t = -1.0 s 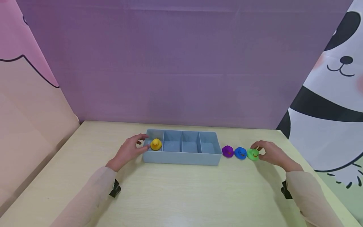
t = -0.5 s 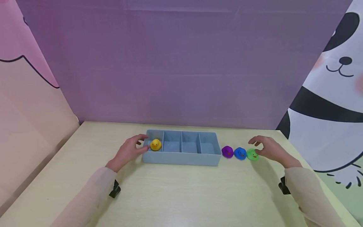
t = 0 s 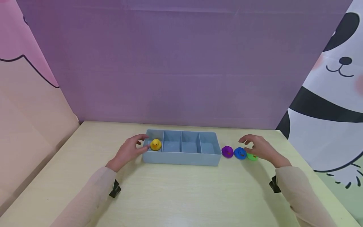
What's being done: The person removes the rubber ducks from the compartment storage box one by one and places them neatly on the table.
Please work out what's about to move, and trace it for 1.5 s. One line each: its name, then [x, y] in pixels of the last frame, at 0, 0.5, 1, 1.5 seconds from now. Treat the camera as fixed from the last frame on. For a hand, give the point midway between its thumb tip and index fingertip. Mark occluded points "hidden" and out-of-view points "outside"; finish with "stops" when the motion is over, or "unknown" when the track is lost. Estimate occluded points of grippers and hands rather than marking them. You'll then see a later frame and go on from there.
right hand: [247, 145] [236, 143] [223, 140] unknown

